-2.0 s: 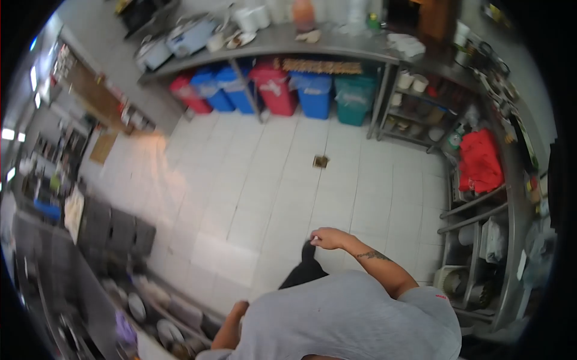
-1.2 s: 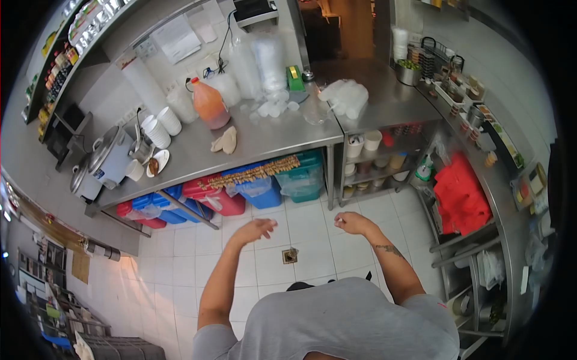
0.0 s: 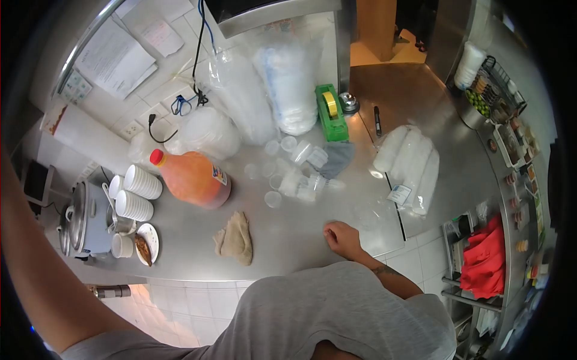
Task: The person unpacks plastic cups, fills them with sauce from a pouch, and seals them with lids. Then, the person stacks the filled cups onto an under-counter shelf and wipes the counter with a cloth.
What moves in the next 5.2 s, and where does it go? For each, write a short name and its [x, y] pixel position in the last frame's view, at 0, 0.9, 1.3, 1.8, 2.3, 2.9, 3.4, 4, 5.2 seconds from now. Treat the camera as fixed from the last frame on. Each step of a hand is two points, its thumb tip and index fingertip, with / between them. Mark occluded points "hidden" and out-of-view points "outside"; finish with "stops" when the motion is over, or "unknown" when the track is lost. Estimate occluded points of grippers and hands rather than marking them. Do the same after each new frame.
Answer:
silver foil sauce pouch: hidden hidden [231, 226] [227, 228] [222, 210] [227, 219] [228, 220] [230, 226] [240, 233]
left hand: [72, 44]/[63, 50] [76, 154]/[51, 148] [232, 257]/[218, 239] [234, 245]/[232, 228] [226, 249]/[210, 230] [213, 217]/[214, 215] [212, 213]/[218, 217] [224, 227]/[222, 226] [241, 236]/[234, 234]
right hand: [328, 233]/[328, 231] [326, 228]/[327, 228] [257, 249]/[248, 229] [234, 251]/[231, 227] [229, 240]/[210, 226] [212, 202]/[213, 199] [212, 205]/[212, 204] [221, 208]/[220, 209] [238, 213]/[235, 213]

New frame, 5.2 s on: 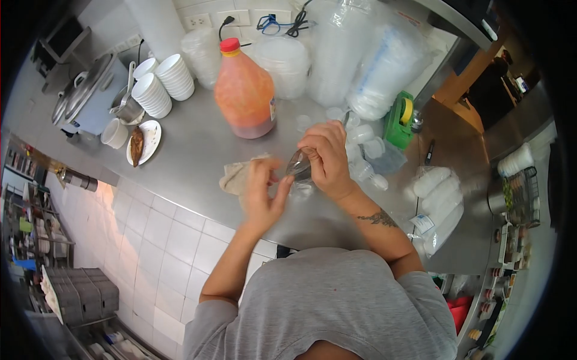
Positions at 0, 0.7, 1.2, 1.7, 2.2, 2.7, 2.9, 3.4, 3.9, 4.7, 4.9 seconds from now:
silver foil sauce pouch: [301, 169] [310, 178] [305, 181] [297, 176] [300, 187] [314, 180] [315, 180] [293, 157] [196, 128] [247, 169] [253, 175]
beige cloth: [237, 177] [237, 177] [237, 177] [237, 177] [260, 168] [265, 161] [269, 159] [282, 152] [303, 142] stops
left hand: [285, 176]/[279, 169] [299, 182]/[293, 177] [290, 176]/[286, 183] [289, 172]/[283, 181] [266, 186]/[256, 173] [270, 194]/[262, 165] [252, 223]/[273, 187] [257, 220]/[279, 196] [188, 191]/[188, 176] [204, 188]/[187, 171] [209, 189]/[193, 171]
right hand: [305, 147]/[304, 144] [312, 160]/[311, 157] [311, 162]/[310, 159] [303, 163]/[305, 158] [301, 166]/[302, 166] [315, 164]/[316, 163] [326, 145]/[317, 136] [311, 97]/[302, 95] [310, 135]/[306, 124] [303, 191]/[305, 177] [300, 194]/[304, 174]

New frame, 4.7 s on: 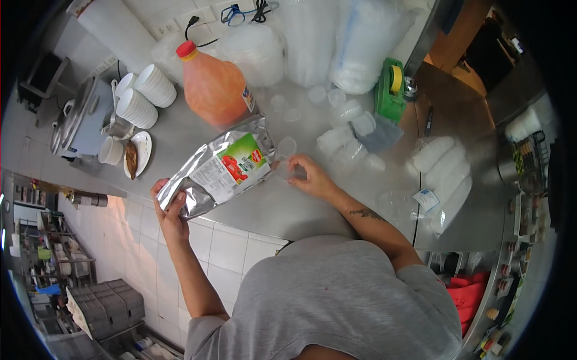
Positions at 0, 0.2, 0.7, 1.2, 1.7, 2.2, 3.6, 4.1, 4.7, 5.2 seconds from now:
silver foil sauce pouch: [221, 169] [229, 174] [234, 175] [232, 177] [230, 174] [231, 160] [234, 157] [234, 156] [232, 158] [229, 159]
short stack of clear plastic cups: [336, 97] [336, 97] [336, 97] [336, 97] [336, 97] [336, 97] [335, 96] [315, 106] stops
left hand: [183, 194]/[166, 181] [190, 194]/[173, 180] [194, 194]/[179, 178] [189, 196]/[174, 178] [189, 192]/[174, 172] [217, 188]/[207, 165] [225, 173]/[217, 158] [224, 171]/[218, 158] [222, 173]/[214, 160] [220, 174]/[212, 160]
right hand: [290, 181]/[290, 165] [288, 184]/[288, 162] [286, 186]/[283, 160] [280, 174]/[277, 153] [265, 151]/[260, 146] [269, 141]/[264, 135] [339, 102]/[337, 97] [321, 102]/[320, 106] [309, 96]/[312, 97] [313, 98]/[314, 98]

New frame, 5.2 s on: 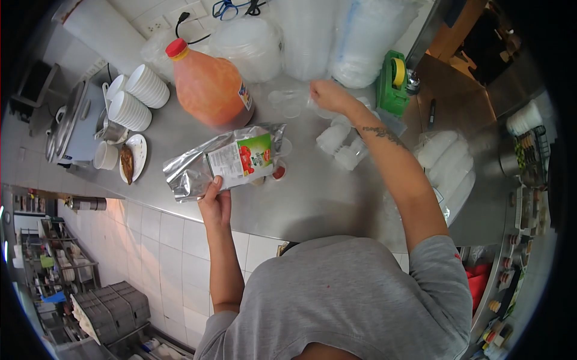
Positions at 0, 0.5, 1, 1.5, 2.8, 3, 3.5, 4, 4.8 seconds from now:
silver foil sauce pouch: [227, 162] [224, 161] [223, 160] [224, 162] [225, 161] [224, 161] [228, 158] [237, 157] [238, 153]
small clear plastic cup with lid: hidden hidden [305, 129] [307, 165] [298, 174] [297, 176] [296, 184] [293, 176] [293, 176]
left hand: [218, 179]/[209, 164] [214, 182]/[210, 170] [215, 180]/[211, 168] [214, 181]/[212, 172] [215, 181]/[212, 172] [214, 183]/[212, 174] [219, 182]/[216, 171] [233, 177]/[223, 167] [231, 172]/[225, 166]
right hand: [313, 94]/[314, 94] [314, 91]/[313, 91] [296, 136]/[303, 118] [307, 171]/[310, 153] [295, 180]/[302, 148] [293, 181]/[300, 148] [292, 185]/[298, 148] [311, 175]/[317, 135] [315, 117]/[315, 116]

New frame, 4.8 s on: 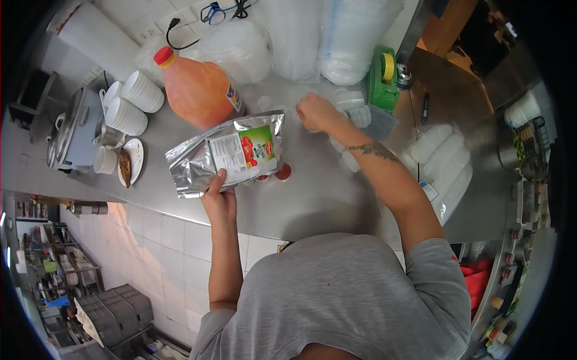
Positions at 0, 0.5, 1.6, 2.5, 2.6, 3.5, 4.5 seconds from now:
silver foil sauce pouch: [228, 153] [229, 156] [230, 158] [233, 157] [233, 156] [216, 160] [235, 153]
small clear plastic cup with lid: hidden hidden hidden [321, 158] [315, 169] [281, 167] [290, 162]
small clear plastic cup with lid: hidden hidden [306, 91] [327, 108] stops
left hand: [221, 172]/[216, 166] [220, 175]/[217, 165] [222, 177]/[220, 169] [220, 176]/[219, 168] [219, 177]/[219, 168] [205, 180]/[205, 171] [228, 171]/[226, 168]
right hand: [304, 115]/[304, 114] [304, 108]/[302, 109] [289, 99]/[298, 94] [314, 169]/[322, 145] [311, 176]/[320, 152] [275, 176]/[285, 149] [312, 152]/[313, 121]

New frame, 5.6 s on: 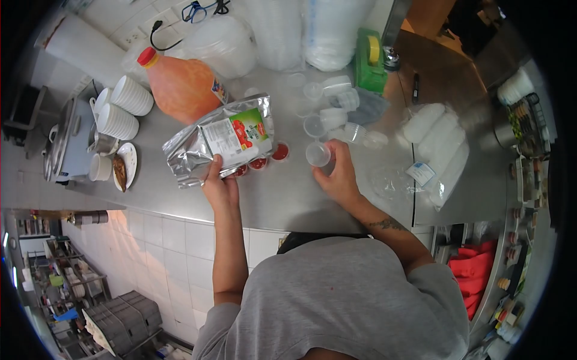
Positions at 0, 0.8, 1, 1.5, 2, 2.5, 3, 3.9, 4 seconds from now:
silver foil sauce pouch: [222, 139] [225, 146] [225, 144] [231, 141] [225, 167] [219, 189] stops
small clear plastic cup with lid: [317, 154] [308, 165] [307, 165] [305, 166] [287, 182] [272, 192] stops
small clear plastic cup with lid: [313, 92] [313, 92] [313, 92] [313, 92] [313, 92] [313, 92] [311, 93] [305, 77] [303, 102]
left hand: [215, 156]/[219, 153] [216, 162]/[217, 154] [216, 161]/[218, 153] [217, 162]/[216, 154] [215, 189]/[214, 179] [210, 210]/[212, 205] stops
right hand: [316, 165]/[327, 144] [306, 175]/[315, 155] [306, 175]/[315, 155] [306, 174]/[313, 154] [291, 191]/[290, 170] [279, 201]/[274, 181] [322, 97]/[318, 96] [307, 74]/[305, 71] [304, 101]/[303, 96]

